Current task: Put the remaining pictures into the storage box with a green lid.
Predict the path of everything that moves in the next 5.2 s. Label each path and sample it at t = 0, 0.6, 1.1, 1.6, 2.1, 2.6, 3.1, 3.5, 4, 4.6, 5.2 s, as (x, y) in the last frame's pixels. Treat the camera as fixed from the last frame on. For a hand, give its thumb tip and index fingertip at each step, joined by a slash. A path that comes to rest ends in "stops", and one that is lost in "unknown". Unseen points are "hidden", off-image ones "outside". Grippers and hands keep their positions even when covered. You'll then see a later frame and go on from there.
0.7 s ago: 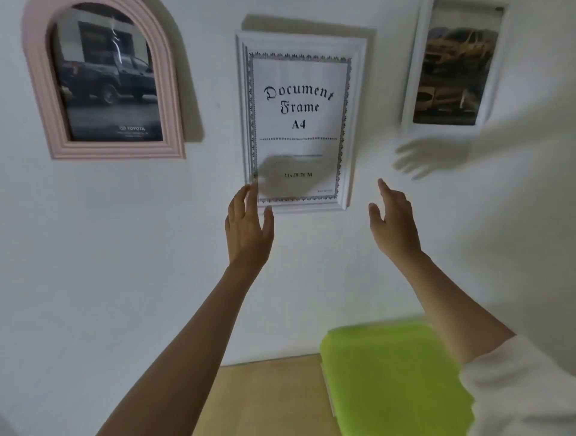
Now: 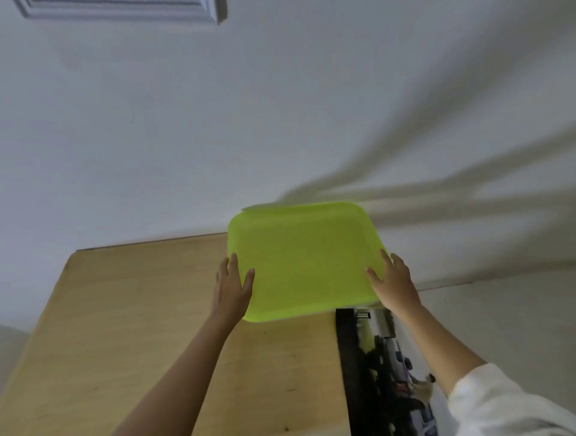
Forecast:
green plastic lid: (308, 261) (303, 253) (136, 296) (114, 346) (129, 331) stops
printed pickup truck picture: (392, 373) (392, 373) (392, 373) (392, 373) (392, 373) (392, 373) (377, 394) (377, 411) (379, 415) (377, 400) (303, 291)
left hand: (251, 269)/(231, 254) (248, 268)/(220, 253) (47, 340)/(5, 330) (12, 398)/outside (38, 354)/(22, 335) (317, 368)/(328, 357) (390, 345)/(385, 313) (390, 372)/(377, 324) (382, 384)/(377, 345) (371, 368)/(382, 352) (260, 266)/(262, 248)
right hand: (368, 266)/(383, 249) (365, 259)/(382, 241) (207, 287)/(229, 261) (167, 344)/(191, 318) (170, 330)/(192, 303) (385, 368)/(397, 349) (442, 398)/(459, 384) (450, 414)/(457, 395) (445, 419)/(448, 400) (440, 412)/(446, 394) (375, 282)/(386, 264)

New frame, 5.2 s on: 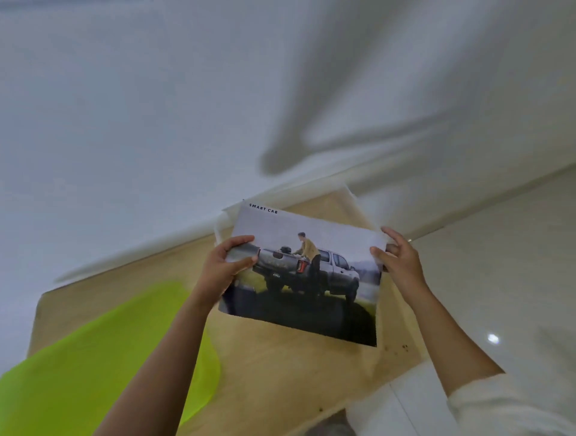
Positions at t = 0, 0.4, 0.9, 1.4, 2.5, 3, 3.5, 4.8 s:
green plastic lid: (99, 373) (99, 373) (99, 373) (99, 373) (111, 377) (250, 272) (302, 243) (301, 242)
printed pickup truck picture: (304, 273) (308, 237) (298, 250) stops
left hand: (256, 261)/(254, 241) (269, 240)/(255, 226) (266, 259)/(247, 246) (253, 242)/(230, 229) outside (192, 311)/(145, 303) (265, 269)/(224, 263) (253, 262)/(224, 248)
right hand: (371, 248)/(377, 228) (345, 207)/(345, 187) (332, 224)/(333, 207) (297, 229)/(305, 205) (158, 364)/(184, 317) (300, 269)/(325, 241) (351, 230)/(365, 213) (359, 221)/(364, 204)

